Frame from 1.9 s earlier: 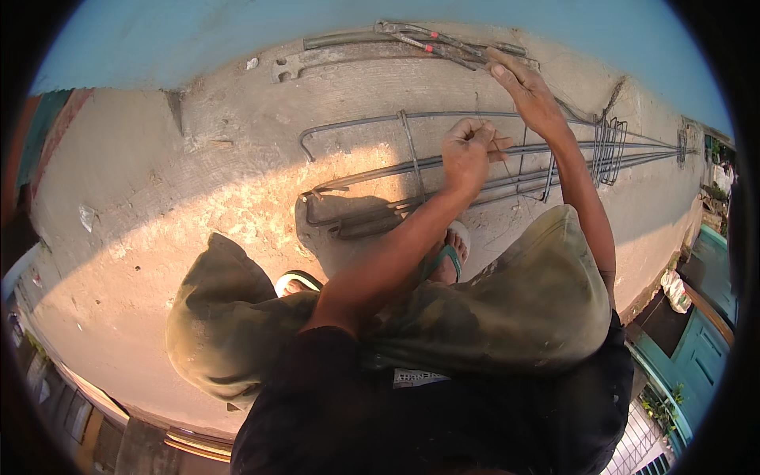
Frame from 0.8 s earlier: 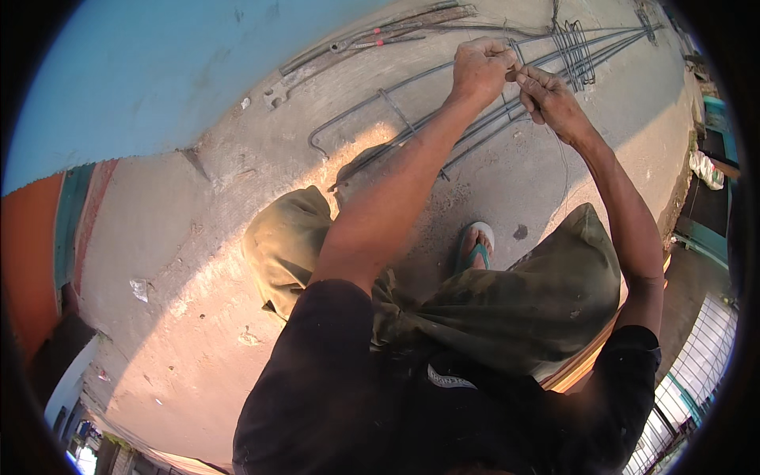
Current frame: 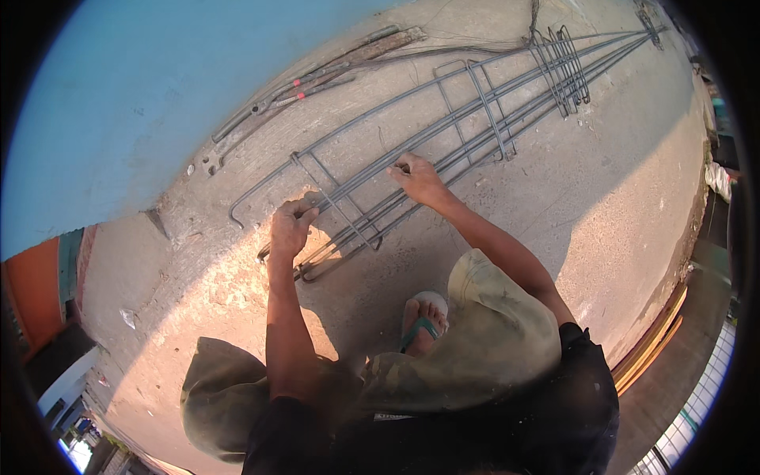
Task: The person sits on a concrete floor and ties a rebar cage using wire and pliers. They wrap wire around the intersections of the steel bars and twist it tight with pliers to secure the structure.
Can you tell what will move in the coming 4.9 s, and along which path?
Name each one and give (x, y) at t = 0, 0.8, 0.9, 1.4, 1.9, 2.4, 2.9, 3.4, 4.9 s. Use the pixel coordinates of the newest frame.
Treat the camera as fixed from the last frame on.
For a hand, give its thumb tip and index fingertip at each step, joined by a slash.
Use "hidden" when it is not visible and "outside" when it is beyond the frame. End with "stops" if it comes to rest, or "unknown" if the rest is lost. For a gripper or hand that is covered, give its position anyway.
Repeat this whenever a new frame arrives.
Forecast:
steel rebar cage: (433, 142) (456, 134) (454, 134) (441, 143) (415, 155) (414, 155) (421, 161) (455, 142) (416, 160)
thin piece of tie wire: (401, 166) hidden hidden hidden (436, 117) (429, 124) hidden hidden (406, 209)
left hand: (317, 212)/(312, 213) (336, 212)/(333, 211) (338, 210)/(335, 208) (305, 218)/(300, 231) (280, 239)/(279, 231) (277, 237)/(278, 235) (330, 245)/(327, 241) (375, 244)/(368, 250) (385, 242)/(377, 239)
right hand: (391, 171)/(399, 168) (425, 141)/(423, 148) (425, 139)/(423, 146) (425, 132)/(424, 137) (432, 122)/(428, 128) (426, 123)/(420, 130) (423, 212)/(420, 199) (412, 210)/(413, 197) (412, 219)/(415, 208)

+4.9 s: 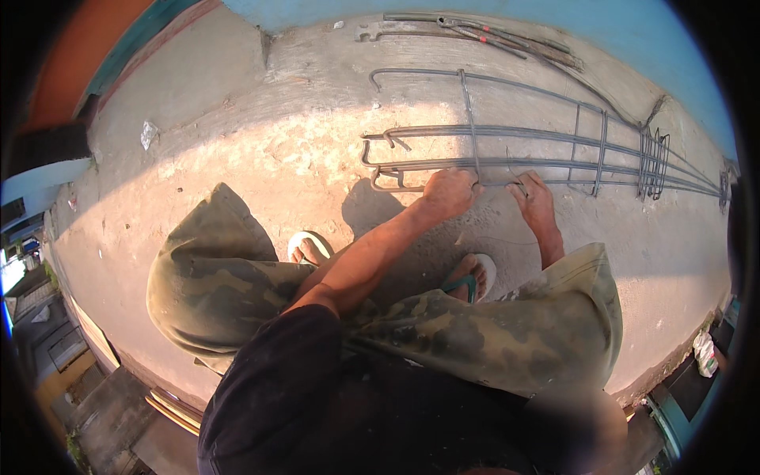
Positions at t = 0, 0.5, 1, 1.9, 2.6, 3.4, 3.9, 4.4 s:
thin piece of tie wire: (508, 176) (497, 210) (478, 191) (476, 185) (473, 190) (475, 195) (482, 191) (475, 190)
left hand: (481, 190)/(471, 186) (476, 188)/(464, 183) (478, 187)/(468, 180) (473, 186)/(465, 175) (474, 187)/(475, 180) (471, 193)/(462, 175) (467, 197)/(465, 183) (464, 174)/(462, 188)
right hand: (509, 187)/(515, 179) (510, 219)/(506, 212) (484, 187)/(479, 187) (478, 191)/(469, 191) (470, 199)/(466, 196) (474, 199)/(473, 191) (480, 188)/(475, 195) (476, 185)/(475, 194)

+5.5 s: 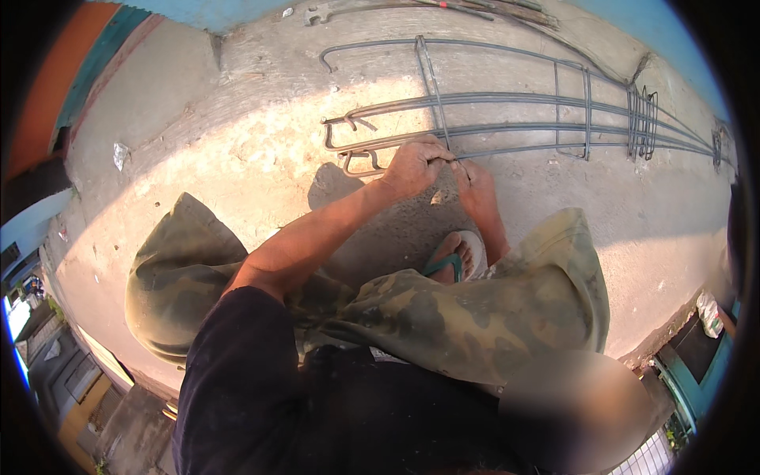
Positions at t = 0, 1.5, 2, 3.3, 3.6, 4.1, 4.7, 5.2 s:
steel rebar cage: (522, 109) (504, 99) (518, 108) (513, 108) (513, 112) stops
pliers with red-banded handles: (451, 6) outside (502, 186) (476, 208) (472, 214) (493, 220) (501, 222) (501, 218)
thin piece of tie wire: (456, 163) (469, 180) (477, 180) (457, 172) (458, 174) hidden hidden hidden
left hand: (444, 163)/(450, 155) (458, 168)/(450, 170) (464, 157)/(455, 164) (464, 155)/(452, 166) (449, 169)/(451, 143) (489, 222)/(494, 214) (502, 222)/(504, 215) (497, 214)/(497, 209)
right hand: (456, 166)/(456, 168) (488, 17)/(497, 7) (533, 219)/(513, 189) (485, 237)/(490, 232) (491, 243)/(485, 236) (504, 241)/(515, 204) (509, 261)/(519, 233) (512, 264)/(503, 258)

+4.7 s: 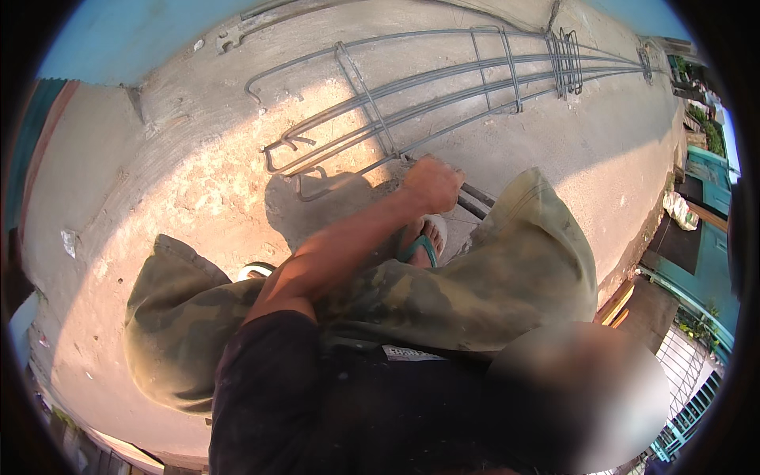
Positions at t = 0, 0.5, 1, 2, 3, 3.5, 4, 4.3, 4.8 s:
pliers with red-banded handles: (454, 191) (451, 183) (449, 176) (434, 187) (389, 203) (424, 200) (420, 203) (431, 203) (423, 209)
left hand: (453, 190)/(452, 183) (446, 184)/(444, 179) (439, 185)/(437, 181) (382, 128)/(364, 140) (428, 221)/(435, 203) (430, 213)/(439, 200) (433, 208)/(439, 199) (423, 208)/(431, 195) (417, 216)/(430, 203)
right hand: (473, 225)/(473, 196) (475, 225)/(464, 223) (541, 202)/(563, 149) (444, 207)/(452, 189) (439, 229)/(444, 215) (438, 234)/(439, 220) (430, 234)/(429, 223) stops

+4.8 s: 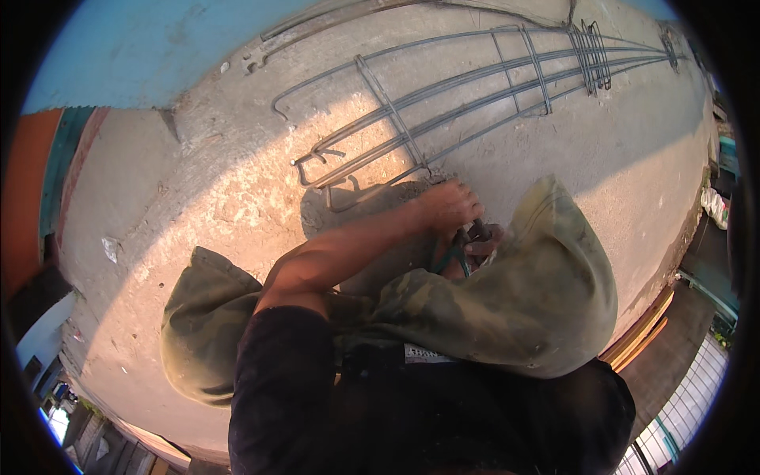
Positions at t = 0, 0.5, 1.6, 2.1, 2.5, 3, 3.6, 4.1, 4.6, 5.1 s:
pliers with red-banded handles: (463, 218) (460, 223) (492, 193) (535, 176) (537, 181) (549, 166) stops
thin piece of tie wire: hidden hidden (494, 145) (525, 135) (553, 127) (491, 109) hidden hidden hidden hidden
left hand: (453, 227)/(466, 214) (453, 225)/(468, 211) (490, 147)/(510, 153) (498, 191)/(496, 197) (554, 128)/(546, 127) (331, 139)/(324, 130) (304, 115)/(298, 109) (346, 138)/(335, 136) (354, 137)/(342, 135) (328, 119)/(317, 106)
right hand: (466, 247)/(466, 239) (457, 242)/(457, 236) (502, 215)/(495, 217) (539, 198)/(541, 195) (554, 149)/(536, 144) (486, 111)/(485, 109) (434, 116)/(431, 113) (437, 100)/(432, 86) (440, 106)/(438, 101) (443, 91)/(436, 87)

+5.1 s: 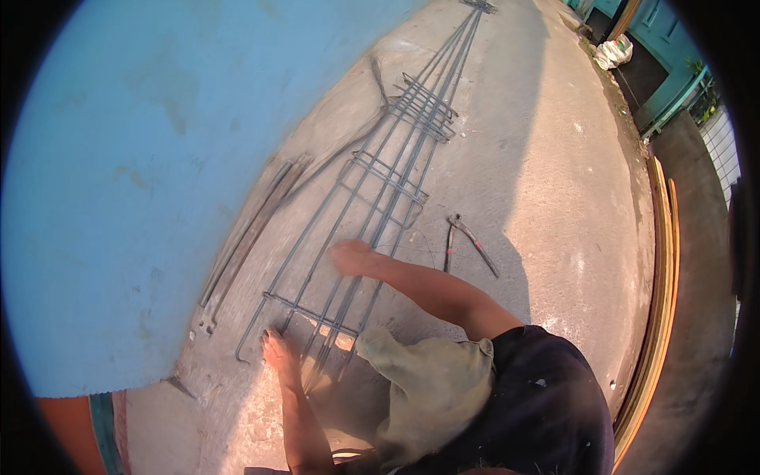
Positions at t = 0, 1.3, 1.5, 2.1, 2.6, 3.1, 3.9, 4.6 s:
steel rebar cage: (360, 228) (351, 253) (352, 249) (349, 252) (353, 250) stops
thin piece of tie wire: hidden (323, 252) (327, 250) (335, 256) (355, 271) (323, 305) (315, 304) (315, 312)
left hand: (286, 334)/(273, 329) (301, 371)/(296, 361) (296, 363)/(290, 361) (320, 305)/(310, 313) (317, 306)/(314, 314) (318, 309)/(314, 315) (321, 313)/(311, 305) (320, 316)/(304, 313)
right hand: (343, 261)/(338, 260) (329, 264)/(338, 251) (327, 260)/(340, 249) (331, 258)/(343, 257) (364, 274)/(354, 267) (333, 302)/(324, 303) (327, 305)/(322, 308) (316, 310)/(323, 312)

